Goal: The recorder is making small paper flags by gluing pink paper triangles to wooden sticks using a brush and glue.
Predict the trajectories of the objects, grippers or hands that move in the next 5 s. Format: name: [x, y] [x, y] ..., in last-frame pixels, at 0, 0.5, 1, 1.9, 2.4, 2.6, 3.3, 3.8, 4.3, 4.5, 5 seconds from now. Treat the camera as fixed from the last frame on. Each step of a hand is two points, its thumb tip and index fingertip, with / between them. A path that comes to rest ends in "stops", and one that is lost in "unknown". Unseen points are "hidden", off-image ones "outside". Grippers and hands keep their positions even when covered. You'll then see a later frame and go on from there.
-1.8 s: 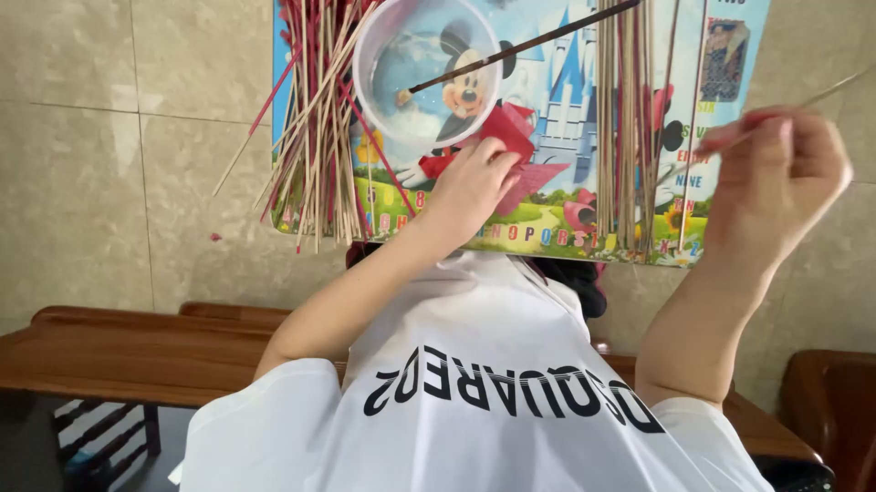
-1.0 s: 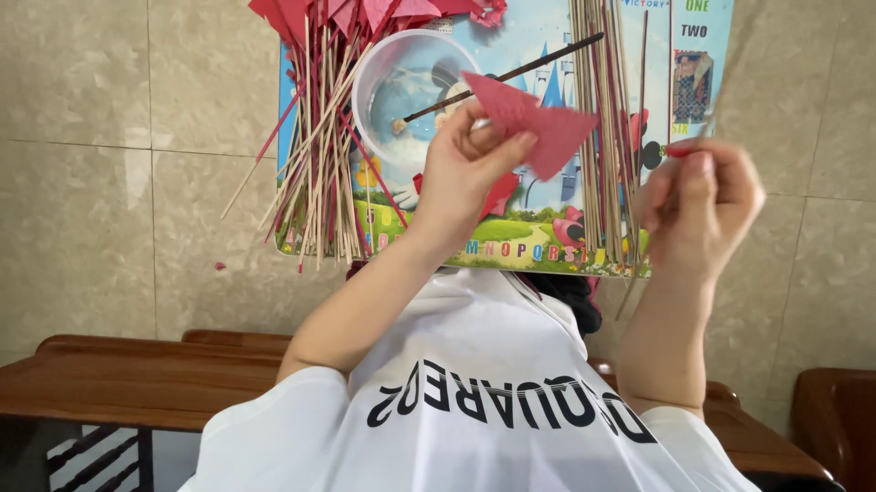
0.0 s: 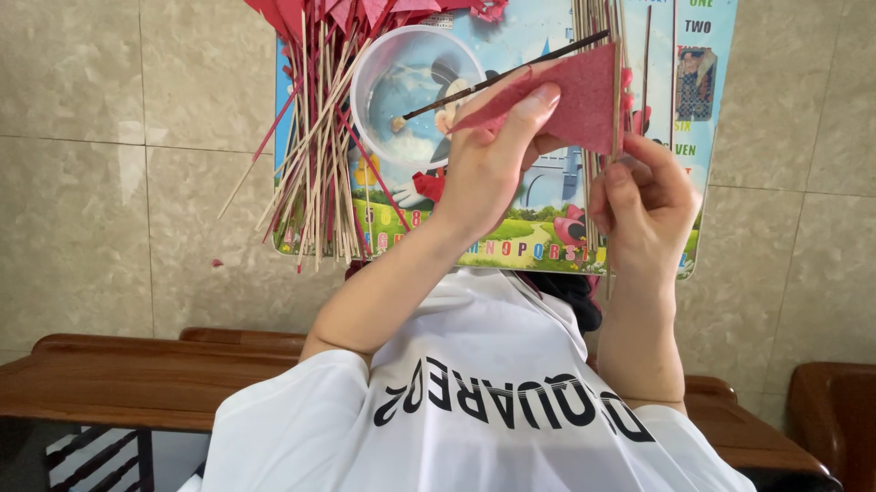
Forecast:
pink paper triangle: [568, 101] [562, 99] [565, 101] [544, 173] [537, 189] [546, 173] [612, 129] [621, 118] [612, 137] [613, 134] [639, 122]
thin wooden stick: [615, 161] [613, 162] [614, 164] [664, 182] [647, 170] [647, 169] [686, 130] [719, 111] [727, 117] [728, 121] [719, 118]
left hand: [542, 97]/[567, 84] [534, 96]/[565, 67] [535, 93]/[566, 64] [619, 141]/[620, 142] [585, 173]/[589, 163] [586, 174]/[588, 165] [620, 136]/[625, 115] [611, 113]/[600, 101] [614, 116]/[610, 111] [630, 124]/[610, 113] [643, 126]/[633, 99]
right hand: [615, 167]/[620, 138] [617, 167]/[615, 146] [617, 167]/[615, 151] [665, 195]/[652, 169] [655, 190]/[630, 161] [659, 187]/[633, 158] [645, 134]/[654, 119] [678, 114]/[692, 99] [700, 115]/[707, 104] [694, 121]/[710, 102] [694, 131]/[697, 107]

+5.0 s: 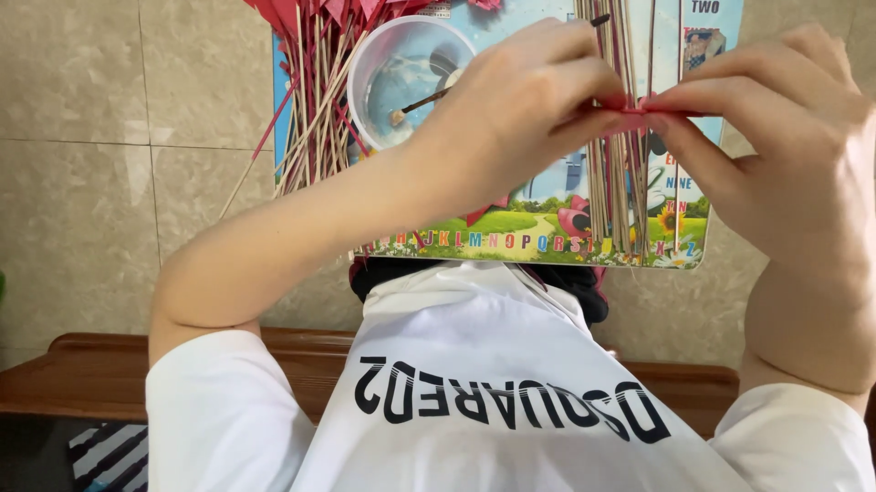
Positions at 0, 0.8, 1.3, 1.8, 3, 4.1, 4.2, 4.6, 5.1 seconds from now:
pink paper triangle: [619, 122] [597, 99] [582, 110] [574, 105] [579, 86] [565, 104] [560, 98] [505, 52] outside
thin wooden stick: [698, 116] [703, 128] [685, 149] [663, 127] [711, 129] [672, 119] [672, 116] [617, 109] [548, 98]
left hand: [621, 126]/[609, 99] [576, 72]/[581, 66] [599, 108]/[603, 97] [599, 105]/[592, 91] [560, 65]/[567, 48] [542, 111]/[530, 90] [530, 106]/[526, 78] [435, 59]/[455, 26] [445, 60]/[456, 38]
right hand: [677, 130]/[676, 105] [656, 99]/[671, 95] [632, 120]/[644, 107] [627, 109]/[632, 93] [650, 104]/[658, 86] [640, 120]/[647, 97] [640, 114]/[649, 90] [665, 128]/[668, 102] [553, 120]/[558, 101]

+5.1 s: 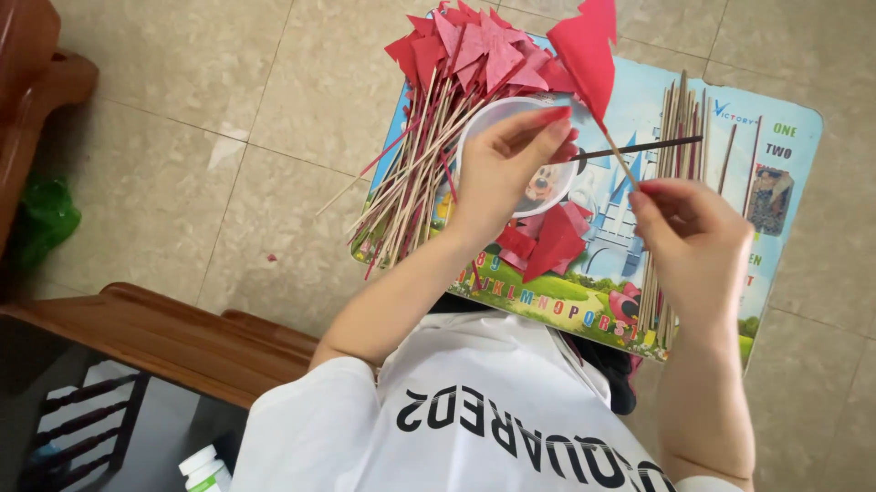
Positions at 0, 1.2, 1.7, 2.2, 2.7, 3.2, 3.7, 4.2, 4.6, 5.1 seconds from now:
pink paper triangle: [586, 55] [473, 72] stops
thin wooden stick: [632, 180] [420, 146] [424, 153] [424, 153] [424, 153] hidden hidden hidden hidden hidden
thin red-tinted wooden stick: [749, 189] [749, 189] [749, 189] [749, 189] [764, 219] [682, 232] [494, 139] [461, 164] [489, 163] [486, 169]
dark-handled glue brush: [595, 154] [595, 154] [595, 154] [595, 154] [595, 154] [595, 154] [587, 145] [631, 225] [619, 237] [618, 234]
left hand: [558, 130]/[567, 115] [445, 85]/[437, 76] [528, 155]/[532, 145] [616, 241]/[621, 234] [605, 271]/[611, 261] [619, 235]/[635, 209] [486, 171]/[489, 159] [475, 190]/[473, 173] [501, 197]/[503, 178] [501, 198]/[503, 179]
right hand: [635, 199]/[641, 185] [685, 241]/[696, 241] [678, 244]/[685, 245] [709, 249]/[717, 247] [750, 247]/[757, 247] [651, 269]/[648, 256] [620, 143]/[612, 126] [663, 240]/[646, 221] [646, 262]/[637, 239] [647, 253]/[634, 238]

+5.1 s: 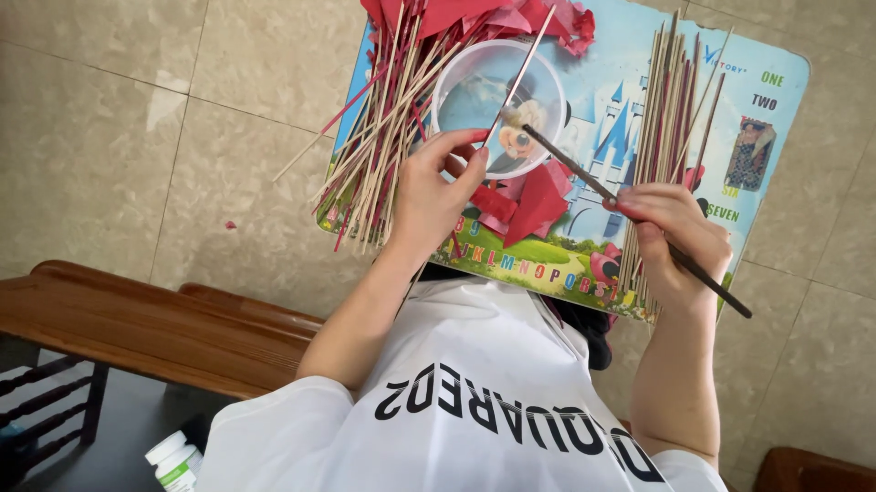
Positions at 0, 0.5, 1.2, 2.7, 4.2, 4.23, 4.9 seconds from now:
thin red-tinted wooden stick: [485, 142] [495, 150] [498, 152] [497, 152] [499, 159] [499, 159] [498, 151]
dark-handled glue brush: [627, 213] [672, 194] [712, 158] [651, 211] [714, 142] [715, 135] [665, 192]
left hand: [484, 157]/[485, 134] [493, 168]/[494, 142] [492, 169]/[495, 149] [488, 168]/[498, 152] [493, 177]/[503, 159] [492, 176]/[502, 159] [491, 171]/[497, 152]
right hand: [639, 221]/[628, 205] [671, 187]/[668, 182] [715, 169]/[718, 158] [648, 226]/[652, 213] [733, 160]/[735, 152] [734, 156]/[736, 148] [664, 205]/[676, 195]

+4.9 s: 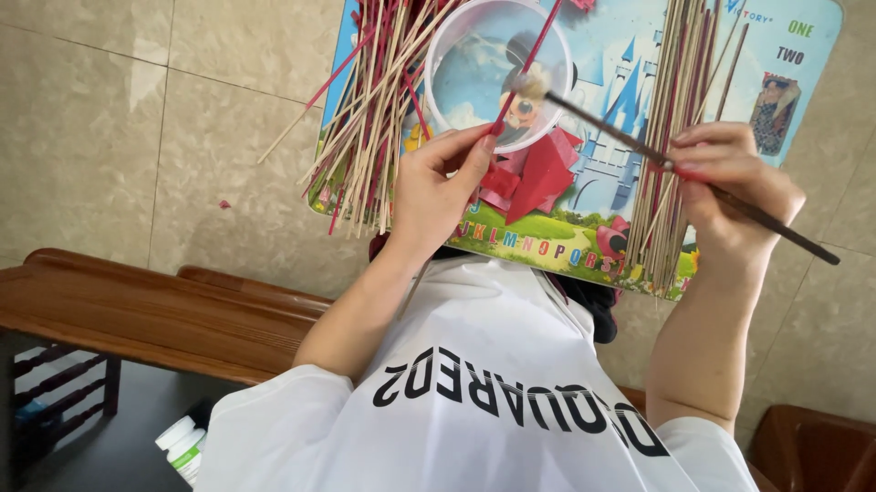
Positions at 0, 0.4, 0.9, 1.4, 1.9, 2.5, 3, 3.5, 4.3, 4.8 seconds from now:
thin red-tinted wooden stick: [495, 130] [496, 131] [501, 138] [503, 140] [502, 136] [493, 136] [497, 140] [495, 145] stops
dark-handled glue brush: [677, 169] [683, 168] [742, 115] [759, 108] [683, 155] [708, 146] [710, 139] [729, 132] [711, 143] [694, 159]
left hand: [489, 146]/[494, 125] [490, 146]/[495, 128] [494, 157]/[499, 138] [496, 156]/[501, 139] [495, 157]/[500, 138] [491, 153]/[494, 133] [496, 158]/[495, 139] [499, 159]/[496, 140] [501, 159]/[498, 144] [500, 161]/[492, 151]
right hand: [674, 181]/[688, 170] [683, 176]/[695, 171] [753, 125]/[746, 125] [769, 125]/[767, 118] [694, 173]/[701, 163] [740, 162]/[725, 152] [741, 148]/[723, 141] [771, 145]/[764, 141] [747, 149]/[744, 148] [726, 168]/[724, 164]

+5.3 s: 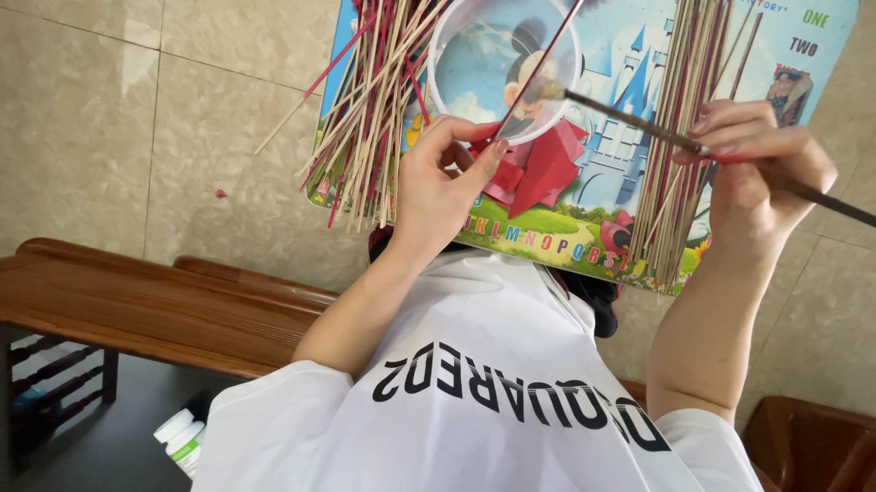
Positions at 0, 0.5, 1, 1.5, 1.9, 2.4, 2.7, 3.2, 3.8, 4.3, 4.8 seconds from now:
thin red-tinted wooden stick: [493, 138] [489, 143] [489, 122] [615, 174] [626, 194] [616, 173] [613, 183] [624, 185] [649, 199] [677, 176] [642, 190]
dark-handled glue brush: [705, 150] [740, 118] [638, 55] outside stops
pink paper triangle: hidden hidden hidden hidden [532, 119] [532, 119] [536, 136] [551, 134] [581, 210] [594, 162] [610, 38]
left hand: [501, 151]/[493, 141] [502, 153]/[490, 143] [490, 136]/[490, 130] [573, 199]/[583, 164] [514, 165]/[519, 135] [520, 170]/[524, 150] [522, 182]/[530, 154] [543, 178]/[540, 167] [540, 217]/[551, 206] [612, 233]/[619, 147] [644, 38]/[650, 11]
right hand: [732, 164]/[732, 157] [777, 134]/[770, 127] [609, 67]/[614, 48] [605, 199]/[597, 180] [632, 202]/[620, 190] [613, 189]/[599, 177] [609, 196]/[595, 182] [614, 199]/[602, 187] [620, 213]/[606, 188] [649, 178]/[647, 191] [639, 208]/[635, 195]

